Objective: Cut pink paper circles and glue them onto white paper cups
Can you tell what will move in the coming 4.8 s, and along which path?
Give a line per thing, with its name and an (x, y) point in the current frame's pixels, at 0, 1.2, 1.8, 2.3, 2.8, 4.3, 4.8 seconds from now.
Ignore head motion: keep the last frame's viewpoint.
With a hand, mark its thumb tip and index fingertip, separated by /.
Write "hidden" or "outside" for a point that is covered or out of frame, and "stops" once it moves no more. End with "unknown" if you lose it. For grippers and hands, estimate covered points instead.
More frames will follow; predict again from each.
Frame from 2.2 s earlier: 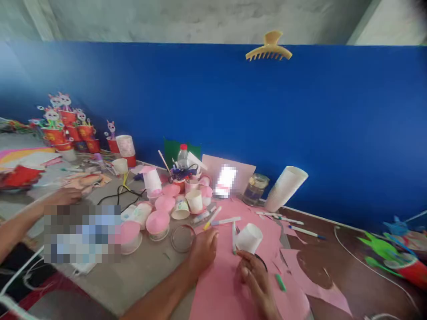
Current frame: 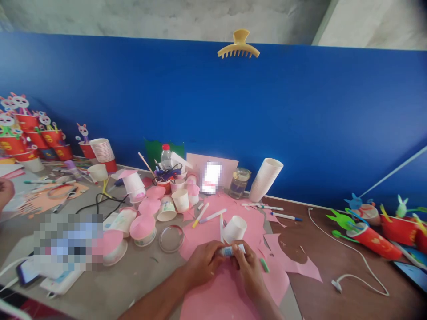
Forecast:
pink paper circle: hidden hidden hidden hidden (211, 233) (224, 248) (209, 230)
white and blue glue tube: (232, 251) (197, 212) stops
left hand: (221, 257)/(226, 252) (191, 227)/(193, 214) (212, 252)/(211, 233) (207, 240)/(207, 238) (206, 249)/(207, 244) (219, 241)/(227, 237) (211, 231)/(210, 229)
right hand: (235, 244)/(231, 253) (238, 239)/(250, 223) (240, 239)/(251, 222) (242, 240)/(253, 223) (243, 239)/(253, 224) (232, 249)/(229, 238) (249, 237)/(254, 228)

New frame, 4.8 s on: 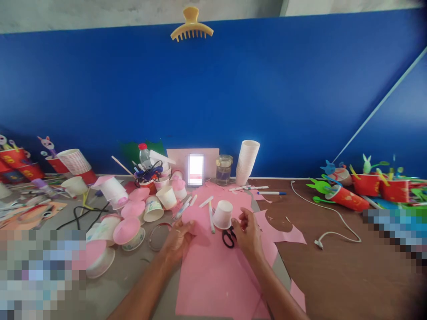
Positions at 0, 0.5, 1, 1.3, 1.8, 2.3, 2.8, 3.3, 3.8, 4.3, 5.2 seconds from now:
white paper cup: (223, 214) (223, 214) (198, 234) (202, 227) (203, 217) (203, 217) (203, 217) (203, 217) hidden hidden hidden
pink paper circle: (194, 220) (188, 216) (175, 209) (177, 208) (181, 212) (187, 214) (186, 211) (192, 216) (196, 218) stops
black-handled scissors: (229, 235) (229, 235) (229, 235) (229, 235) (229, 235) (227, 226) (216, 223) (217, 232) (205, 243) stops
left hand: (196, 221)/(195, 220) (188, 215)/(187, 214) (176, 211)/(173, 209) (177, 210)/(175, 209) (181, 212)/(178, 208) (186, 214)/(185, 213) (188, 216)/(184, 217) (197, 222)/(196, 222) (202, 225)/(202, 229) (202, 225)/(201, 235) (202, 225)/(203, 234)
right hand: (235, 219)/(239, 209) (222, 220)/(235, 201) (202, 243)/(203, 219) (207, 234)/(209, 213) (234, 224)/(233, 217) (233, 230)/(231, 224) (227, 227)/(221, 230) (216, 235)/(213, 228) (206, 243)/(204, 239) stops

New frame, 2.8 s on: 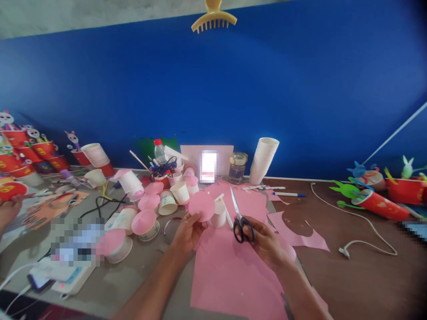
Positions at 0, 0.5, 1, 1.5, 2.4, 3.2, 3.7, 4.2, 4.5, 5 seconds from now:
pink paper circle: (201, 206) (208, 211) (211, 214) (211, 214) (212, 214) (212, 214) (211, 215) (211, 213) stops
black-handled scissors: (240, 220) (239, 232) (220, 241) (216, 243) (214, 241) (213, 241) stops
left hand: (203, 212)/(199, 213) (213, 219)/(212, 218) (218, 221)/(217, 226) (217, 221)/(216, 231) (217, 221)/(217, 231) (217, 222)/(217, 230) (217, 221)/(216, 229) (216, 220)/(214, 228) (214, 220)/(213, 227) (213, 219)/(210, 224)
right hand: (246, 225)/(238, 228) (233, 233)/(229, 225) (222, 240)/(219, 235) (221, 239)/(220, 236) stops

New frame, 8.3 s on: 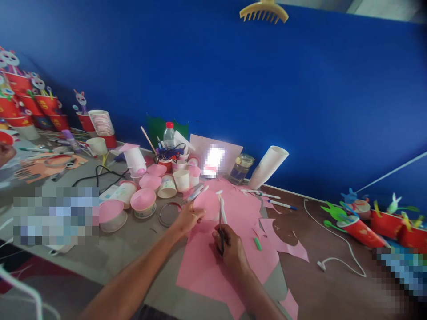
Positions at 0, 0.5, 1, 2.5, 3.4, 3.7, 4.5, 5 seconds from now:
pink paper circle: (207, 205) (203, 204) (207, 207) (206, 201) (211, 207) (211, 205) (207, 201) (203, 198)
black-handled scissors: (221, 230) (222, 231) (224, 231) (222, 232) (230, 229) (235, 232) (235, 233) (231, 227)
left hand: (206, 212)/(201, 218) (203, 209)/(198, 214) (206, 211)/(201, 214) (209, 207)/(207, 209) (213, 212)/(213, 214) (213, 212)/(210, 217) (212, 210)/(210, 215) (207, 203)/(208, 210)
right hand: (214, 230)/(214, 232) (214, 233)/(215, 231) (216, 230)/(216, 229) (214, 232)/(214, 228) (221, 230)/(224, 221) (226, 235)/(226, 218) (227, 231)/(226, 217) (225, 225)/(226, 219)

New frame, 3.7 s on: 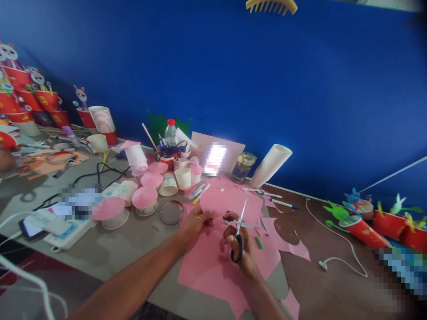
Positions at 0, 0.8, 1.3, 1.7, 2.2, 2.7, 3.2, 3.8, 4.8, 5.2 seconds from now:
pink paper circle: (213, 204) (210, 199) (205, 196) (208, 201) (212, 205) stops
black-handled scissors: (238, 231) (237, 231) (234, 225) (227, 229) stops
left hand: (216, 211)/(212, 215) (214, 209)/(212, 214) (209, 201)/(210, 209) (216, 209)/(213, 212) (218, 213)/(216, 225) (218, 214)/(217, 224) (219, 215)/(218, 225) (220, 214)/(217, 227) (218, 213)/(215, 220) (217, 212)/(214, 215)
right hand: (228, 234)/(229, 217) (229, 230)/(229, 215) (228, 223)/(228, 218) (220, 228)/(220, 222) (217, 230)/(216, 224) (218, 229)/(217, 224) (218, 228)/(217, 225) stops

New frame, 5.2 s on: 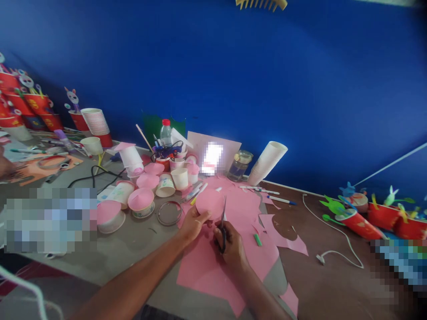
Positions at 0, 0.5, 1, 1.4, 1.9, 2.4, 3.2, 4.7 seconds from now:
black-handled scissors: (222, 227) (222, 227) (222, 227) (221, 227) (220, 228) (220, 228) (219, 229) (236, 223)
left hand: (214, 212)/(211, 215) (213, 211)/(210, 213) (212, 210)/(209, 212) (210, 208)/(207, 211) (207, 205)/(204, 209) (206, 204)/(204, 207) (203, 201)/(202, 204) (210, 207)/(209, 209)
right hand: (215, 227)/(215, 227) (215, 227)/(214, 228) (215, 227)/(215, 228) (213, 229)/(213, 229) (213, 228)/(212, 230) (212, 229)/(212, 230) (210, 232)/(211, 234) (231, 220)/(229, 220)

